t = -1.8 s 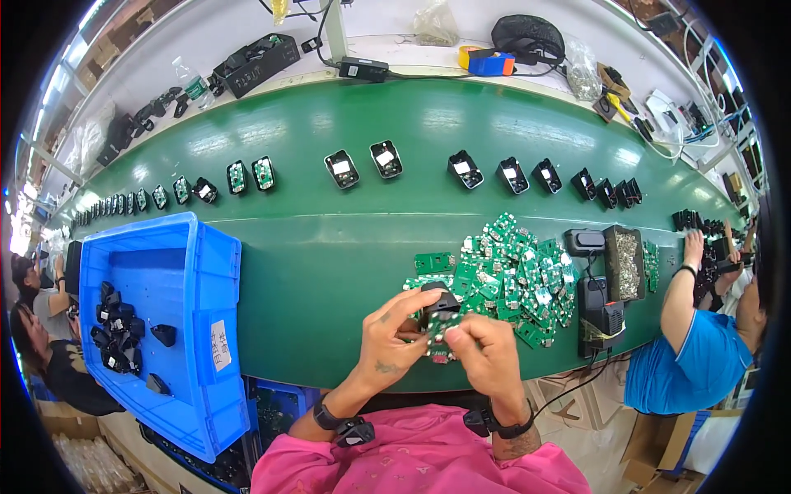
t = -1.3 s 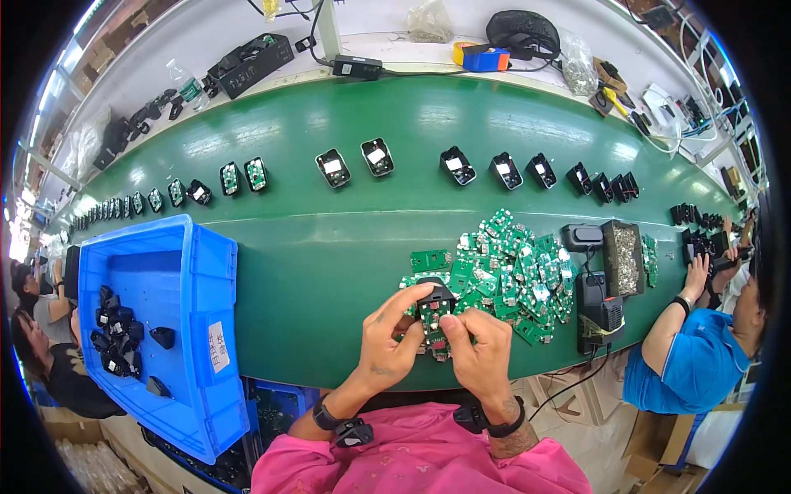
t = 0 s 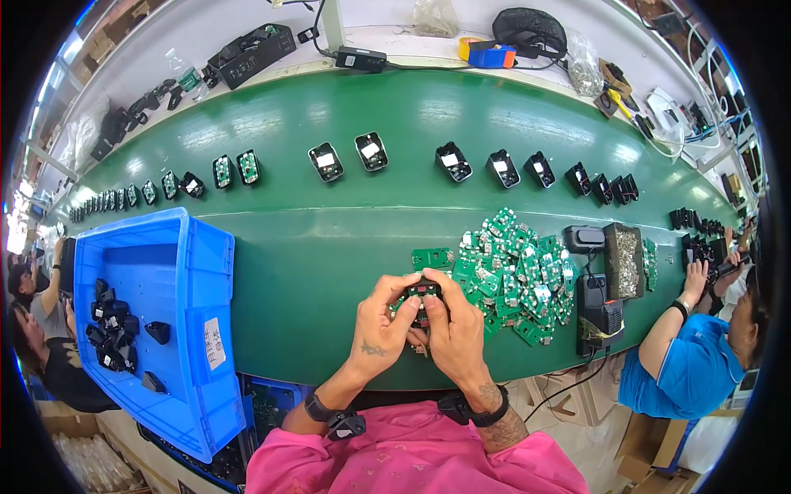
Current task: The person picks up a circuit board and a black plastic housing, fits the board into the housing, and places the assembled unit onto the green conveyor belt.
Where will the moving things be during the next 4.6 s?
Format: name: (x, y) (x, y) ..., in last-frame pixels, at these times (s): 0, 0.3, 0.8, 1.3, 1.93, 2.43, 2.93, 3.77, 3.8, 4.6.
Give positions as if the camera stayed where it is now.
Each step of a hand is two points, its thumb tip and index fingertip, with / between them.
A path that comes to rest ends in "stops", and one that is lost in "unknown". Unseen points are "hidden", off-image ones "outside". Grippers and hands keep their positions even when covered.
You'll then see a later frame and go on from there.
black plastic housing: (421, 300) (431, 315) (412, 296) (302, 190) (291, 160) stops
green circuit board: (421, 304) (418, 302) (411, 297) (301, 190) (290, 158) stops
black plastic housing: (326, 163) (326, 163) (326, 163) (326, 163) (325, 161) (388, 246) (427, 281) (434, 291) (434, 290) (440, 295)
green circuit board: hidden hidden hidden hidden hidden (437, 283) (434, 296) (439, 306) (439, 308) (436, 298)
left hand: (414, 300)/(415, 279) (421, 323)/(424, 308) (397, 297)/(399, 285) (299, 186)/(295, 179) (336, 181)/(307, 133) (396, 272)/(372, 207) (430, 318)/(431, 288) (432, 307)/(435, 296) (431, 307)/(433, 295) (430, 311)/(422, 271)
right hand: (430, 298)/(428, 272) (430, 322)/(430, 300) (438, 318)/(439, 284) (458, 343)/(453, 331) (428, 293)/(435, 266) (433, 300)/(437, 291) (442, 287)/(445, 281) (456, 294)/(454, 290) (453, 295)/(450, 291) (453, 301)/(463, 286)

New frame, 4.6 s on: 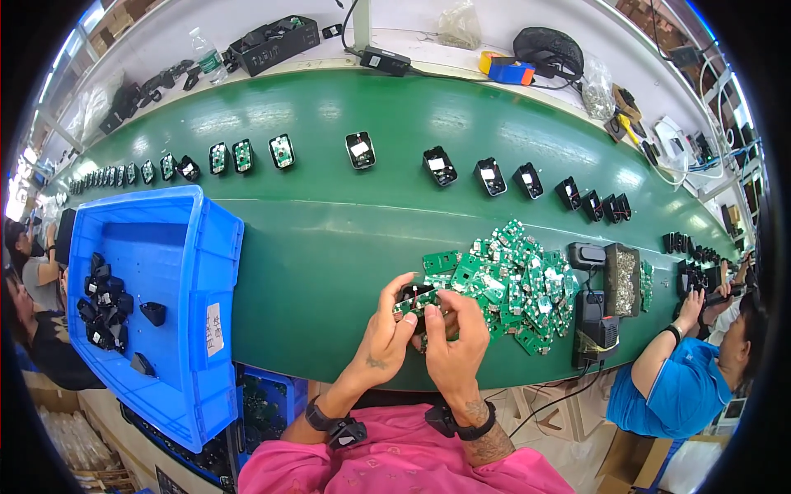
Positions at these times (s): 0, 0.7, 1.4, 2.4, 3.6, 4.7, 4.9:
black plastic housing: (418, 299) (426, 299) (426, 299) (436, 306) (426, 308) (440, 303) (440, 302)
green circuit board: (417, 303) (426, 308) (426, 309) (434, 325) (434, 333) (440, 304) (441, 303)
left hand: (410, 315)/(405, 275) (419, 316)/(413, 274) (413, 321)/(410, 276) (417, 336)/(421, 285) (420, 337)/(425, 300) (426, 307)/(426, 282) (425, 304)/(426, 280)
right hand: (434, 307)/(445, 293) (429, 320)/(430, 313) (436, 321)/(438, 318) (434, 335)/(436, 339) (440, 321)/(443, 336) (442, 310)/(445, 291) (438, 311)/(447, 270)

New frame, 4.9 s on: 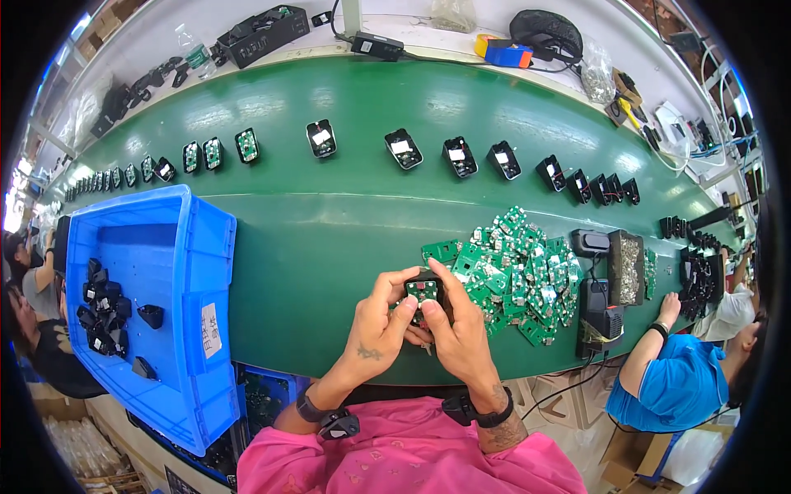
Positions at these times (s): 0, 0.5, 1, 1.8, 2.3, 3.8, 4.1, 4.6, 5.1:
black plastic housing: (423, 296) (429, 296) (434, 293) (383, 194) (359, 139) stops
green circuit board: (423, 298) (429, 296) (434, 293) (382, 194) (359, 138) stops
black plastic housing: (321, 138) (321, 138) (321, 138) (321, 138) (321, 138) (470, 326) (465, 298) stops
green circuit board: hidden hidden hidden hidden (471, 267) (445, 295) (432, 311) stops
left hand: (412, 298)/(413, 271) (415, 298)/(420, 272) (419, 296)/(421, 269) (369, 194)/(374, 176) (319, 149)/(286, 105) (440, 331)/(441, 306) (444, 334)/(430, 274) (436, 320)/(435, 275) (426, 323)/(420, 265)
right hand: (426, 304)/(435, 261) (434, 302)/(437, 263) (435, 298)/(439, 261) (453, 291)/(462, 258) (476, 284)/(477, 260) (459, 315)/(462, 299) (465, 320)/(454, 310) (451, 313)/(440, 305) (449, 333)/(451, 330)

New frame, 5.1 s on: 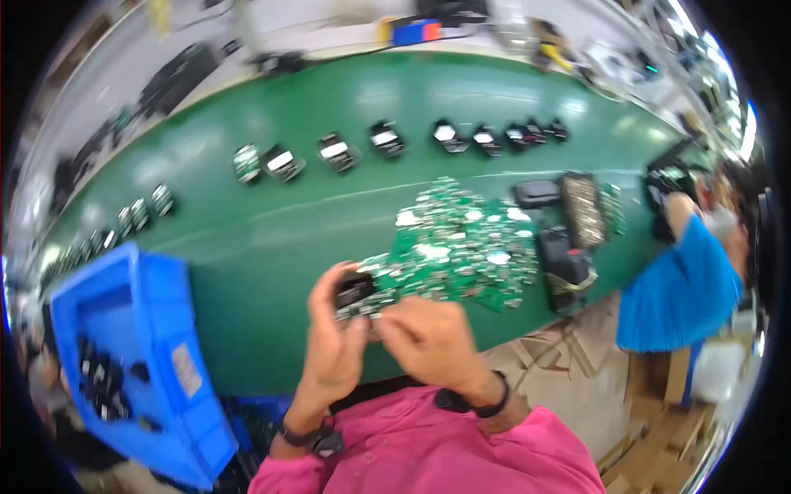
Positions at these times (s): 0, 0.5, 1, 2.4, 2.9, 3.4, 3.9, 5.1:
black plastic housing: (353, 291) (362, 303) (370, 291) (372, 289) (358, 289) (362, 289) (363, 287) (188, 193)
green circuit board: (366, 305) (369, 324) (373, 313) (375, 307) (359, 296) (362, 293) (363, 289) (185, 194)
left hand: (360, 320)/(337, 264) (367, 331)/(357, 269) (369, 321)/(351, 266) (355, 304)/(336, 270) (356, 308)/(356, 271) (362, 293)/(362, 263) (366, 290)/(365, 260) (196, 193)/(190, 179)
right hand: (381, 325)/(383, 322) (393, 336)/(396, 333) (384, 323)/(388, 323) (364, 319)/(374, 325) (377, 299)/(393, 307) (381, 297)/(374, 251) (388, 291)/(377, 248) (367, 337)/(358, 313)

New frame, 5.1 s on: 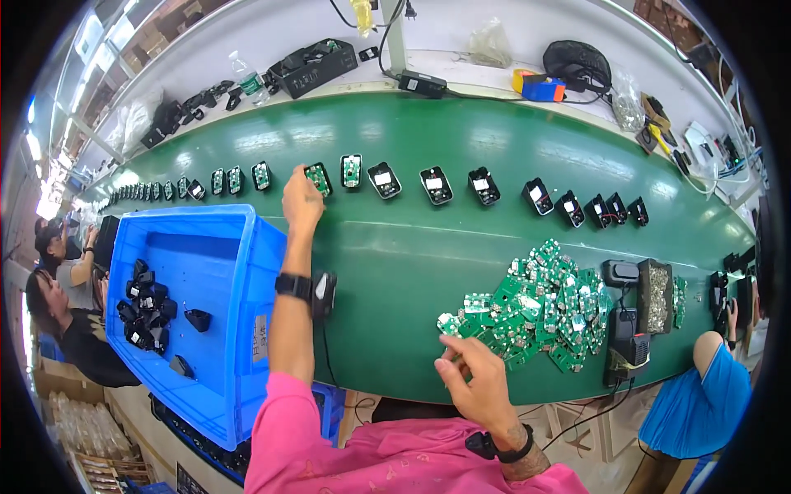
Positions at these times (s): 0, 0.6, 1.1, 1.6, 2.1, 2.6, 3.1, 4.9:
black plastic housing: (318, 179) (332, 165) stops
green circuit board: (316, 179) (306, 166) stops
black plastic housing: (384, 180) (384, 177) (396, 249) (440, 318) (444, 316) (447, 318) (456, 310) (464, 314)
green circuit board: hidden (475, 300) (470, 275) (482, 295) (461, 319) (459, 319) (450, 324) (462, 327)
left hand: (313, 182)/(310, 167) (391, 193)/(369, 158) (373, 245)/(403, 221) (450, 316)/(455, 326) (457, 331)/(456, 324) (453, 331)/(456, 322) (470, 339)/(458, 296) (445, 335)/(451, 288)
right hand: (448, 362)/(449, 338) (452, 337)/(459, 311) (466, 292)/(474, 276) (492, 306)/(490, 288) (474, 326)/(470, 304) (475, 323)/(466, 306) (465, 329)/(470, 300) (475, 340)/(474, 342)

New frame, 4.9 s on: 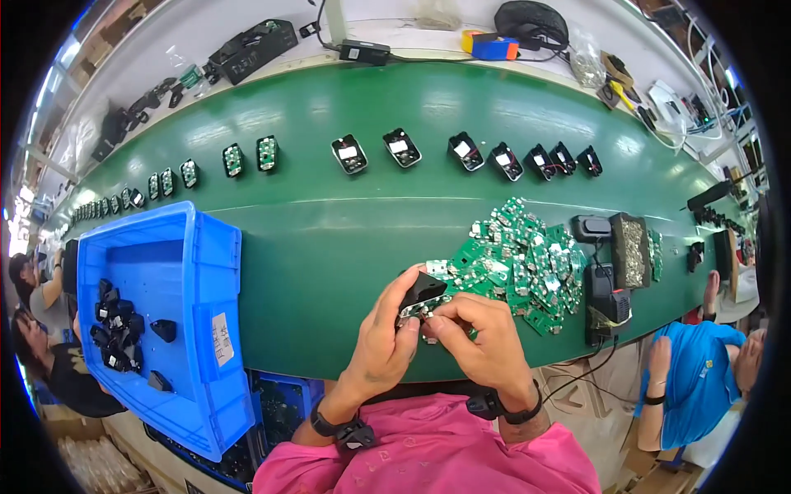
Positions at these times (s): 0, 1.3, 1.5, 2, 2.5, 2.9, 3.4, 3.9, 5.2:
black plastic housing: (423, 293) (421, 290) (427, 287) (441, 290) (435, 282) (431, 287) (430, 280) (423, 271) (345, 218)
green circuit board: (421, 308) (416, 306) (412, 309) (437, 321) (437, 297) (431, 293) (430, 284) (422, 272) (342, 217)
left hand: (405, 318)/(404, 267) (417, 320)/(413, 275) (423, 317)/(414, 275) (421, 312)/(436, 268) (420, 302)/(427, 259) (421, 291)/(425, 260) (419, 290)/(424, 254) (413, 279)/(414, 245) (329, 217)/(345, 213)
right hand: (437, 321)/(437, 322) (430, 316)/(440, 315) (422, 320)/(430, 313) (440, 304)/(451, 308) (445, 302)/(454, 310) (444, 294)/(448, 272) (437, 282)/(437, 251) (428, 269)/(425, 243) (480, 314)/(473, 296)

